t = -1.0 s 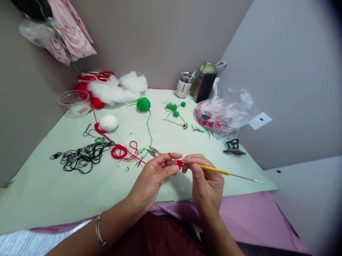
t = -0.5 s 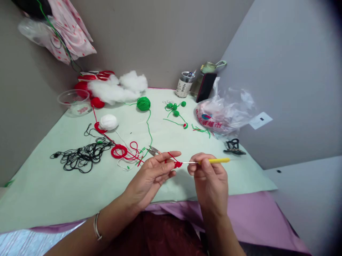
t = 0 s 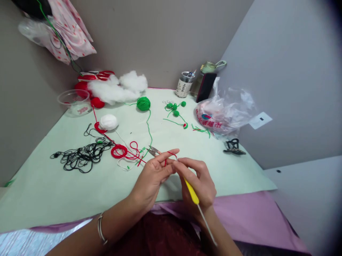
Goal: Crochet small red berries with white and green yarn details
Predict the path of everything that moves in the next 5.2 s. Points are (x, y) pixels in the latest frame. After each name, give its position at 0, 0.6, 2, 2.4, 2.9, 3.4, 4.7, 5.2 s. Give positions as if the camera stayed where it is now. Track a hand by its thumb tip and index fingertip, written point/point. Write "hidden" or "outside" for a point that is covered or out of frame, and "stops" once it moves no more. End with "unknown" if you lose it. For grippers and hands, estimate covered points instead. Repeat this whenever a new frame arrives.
yellow-handled crochet hook: (192, 193) (216, 169) (215, 169) (215, 171) (214, 162) (221, 166) (221, 168) (223, 169)
left hand: (182, 161)/(181, 151) (183, 163)/(182, 151) (183, 163)/(182, 153) (184, 163)/(181, 151) (183, 162)/(180, 149) (179, 160)/(177, 148) (179, 160)/(178, 159) (180, 160)/(179, 160)
right hand: (181, 169)/(174, 164) (191, 162)/(185, 161) (194, 162)/(187, 163) (190, 163)/(184, 164) (200, 159)/(193, 161) (197, 163)/(189, 163) (201, 162)/(193, 163) (202, 162)/(194, 164)

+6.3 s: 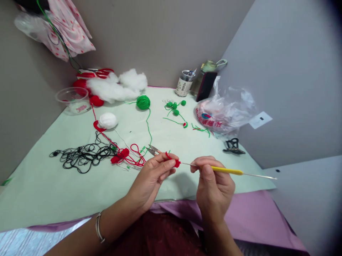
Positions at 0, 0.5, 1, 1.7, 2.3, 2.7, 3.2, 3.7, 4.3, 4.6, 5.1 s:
yellow-handled crochet hook: (226, 171) (225, 170) (226, 170) (224, 170) (218, 172) (216, 175) (212, 164) (220, 170) (221, 173) (221, 177) (216, 179)
small red crochet piece: (177, 164) (177, 163) (178, 164) (178, 165) (178, 162) (183, 167) (180, 165) stops
left hand: (179, 159)/(178, 160) (180, 159)/(179, 159) (181, 160)/(180, 160) (181, 160)/(180, 161) (182, 161)/(180, 160) (186, 165)/(183, 163) (182, 162)/(180, 164) (181, 162)/(179, 163) (181, 162)/(178, 163) (181, 162)/(177, 163) (185, 165)/(180, 163)
right hand: (203, 163)/(195, 165) (201, 164)/(194, 163) (203, 162)/(195, 166) (202, 162)/(193, 165) (195, 163)/(189, 164) (194, 165)/(187, 166) (199, 161)/(192, 164) (200, 164)/(193, 165) (199, 165)/(191, 166) (198, 168)/(191, 168) (192, 166)/(187, 165)

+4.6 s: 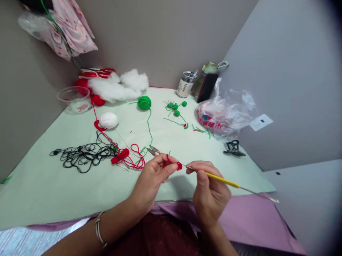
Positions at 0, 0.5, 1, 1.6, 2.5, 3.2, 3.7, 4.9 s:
yellow-handled crochet hook: (221, 179) (216, 181) (209, 177) (220, 171) (213, 177) (204, 186) (219, 170) (214, 171)
left hand: (181, 163)/(177, 164) (185, 167)/(180, 164) (183, 165)/(179, 154) (181, 162)/(176, 157) (186, 166)/(179, 151) (184, 165)/(177, 147) (180, 163)/(180, 150) (184, 163)/(182, 154)
right hand: (198, 170)/(191, 169) (192, 168)/(187, 166) (187, 166)/(182, 166) (200, 165)/(192, 165) (187, 169)/(180, 168) (181, 169)/(177, 165) (195, 166)/(187, 166) (194, 163)/(189, 164)

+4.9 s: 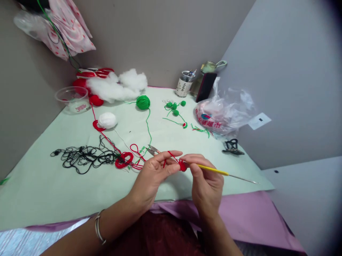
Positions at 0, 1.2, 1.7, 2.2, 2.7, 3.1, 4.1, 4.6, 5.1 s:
yellow-handled crochet hook: (213, 169) (219, 166) (215, 183) (203, 187) (213, 170) (206, 182) (280, 182) outside (272, 189)
small red crochet piece: (183, 166) (179, 166) (179, 163) (178, 166) (183, 166) (178, 167) hidden (314, 196) (211, 203)
loose coil of red yarn: (124, 160) (127, 161) (131, 163) (131, 163) (133, 163) (137, 165) (101, 137) (78, 128) (78, 128)
tangle of black yarn: (84, 157) (84, 157) (84, 157) (84, 157) (84, 157) (84, 157) (72, 159) (77, 154) (77, 154)
left hand: (183, 162)/(181, 153) (179, 160)/(179, 149) (179, 161)/(181, 153) (183, 161)/(181, 151) (184, 164)/(182, 155) (180, 161)/(181, 155) (57, 42)/(67, 46) (107, 86)/(110, 74) unknown
right hand: (193, 162)/(188, 163) (195, 164)/(187, 163) (191, 169)/(184, 165) (183, 168)/(176, 164) (192, 162)/(187, 162) (187, 168)/(181, 163) unknown

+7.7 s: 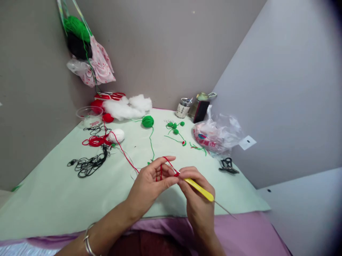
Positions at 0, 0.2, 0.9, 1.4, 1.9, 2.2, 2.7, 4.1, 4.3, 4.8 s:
yellow-handled crochet hook: (200, 189) (199, 184) (198, 182) (196, 180) (199, 190) (199, 186) (199, 190) (194, 183) (195, 182) (201, 185)
small red crochet piece: (176, 176) (176, 179) (178, 182) (177, 181) (176, 179) (176, 180) (175, 178) (174, 181) (177, 185) (178, 187)
left hand: (183, 179)/(176, 159) (179, 173)/(178, 160) (177, 179)/(178, 162) (176, 182)/(178, 164) (178, 177)/(177, 163) (177, 177)/(177, 163) (175, 175)/(177, 163) (173, 175)/(174, 164) (173, 178)/(176, 167) (173, 181)/(179, 169)
right hand: (177, 176)/(180, 178) (178, 176)/(181, 178) (178, 180)/(183, 181) (178, 178)/(183, 180) (176, 177)/(178, 182) (176, 177)/(180, 181) (176, 177)/(178, 181) (175, 179)/(179, 180) (178, 183)/(182, 184) (179, 186)/(185, 188)

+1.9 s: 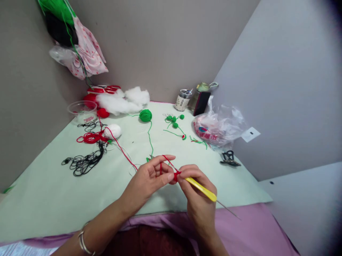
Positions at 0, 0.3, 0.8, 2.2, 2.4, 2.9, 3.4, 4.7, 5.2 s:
yellow-handled crochet hook: (201, 188) (201, 184) (201, 188) (196, 180) (197, 180) (203, 183) (198, 186) (196, 183) (199, 189)
small red crochet piece: (176, 176) (176, 177) (175, 176) (174, 179) (177, 183) (178, 186) (175, 184) (175, 174) (177, 170)
left hand: (178, 174)/(177, 159) (176, 175)/(177, 159) (175, 172)/(176, 159) (173, 172)/(173, 160) (172, 176)/(176, 163) (173, 180)/(179, 166) (169, 179)/(175, 158) (167, 165)/(167, 157) (176, 171)/(168, 149)
right hand: (176, 174)/(179, 180) (176, 175)/(180, 178) (176, 174)/(178, 178) (174, 177)/(179, 177) (178, 181)/(182, 181) (179, 185)/(186, 186) (172, 181)/(179, 185) (175, 172)/(180, 174) (176, 172)/(180, 174)

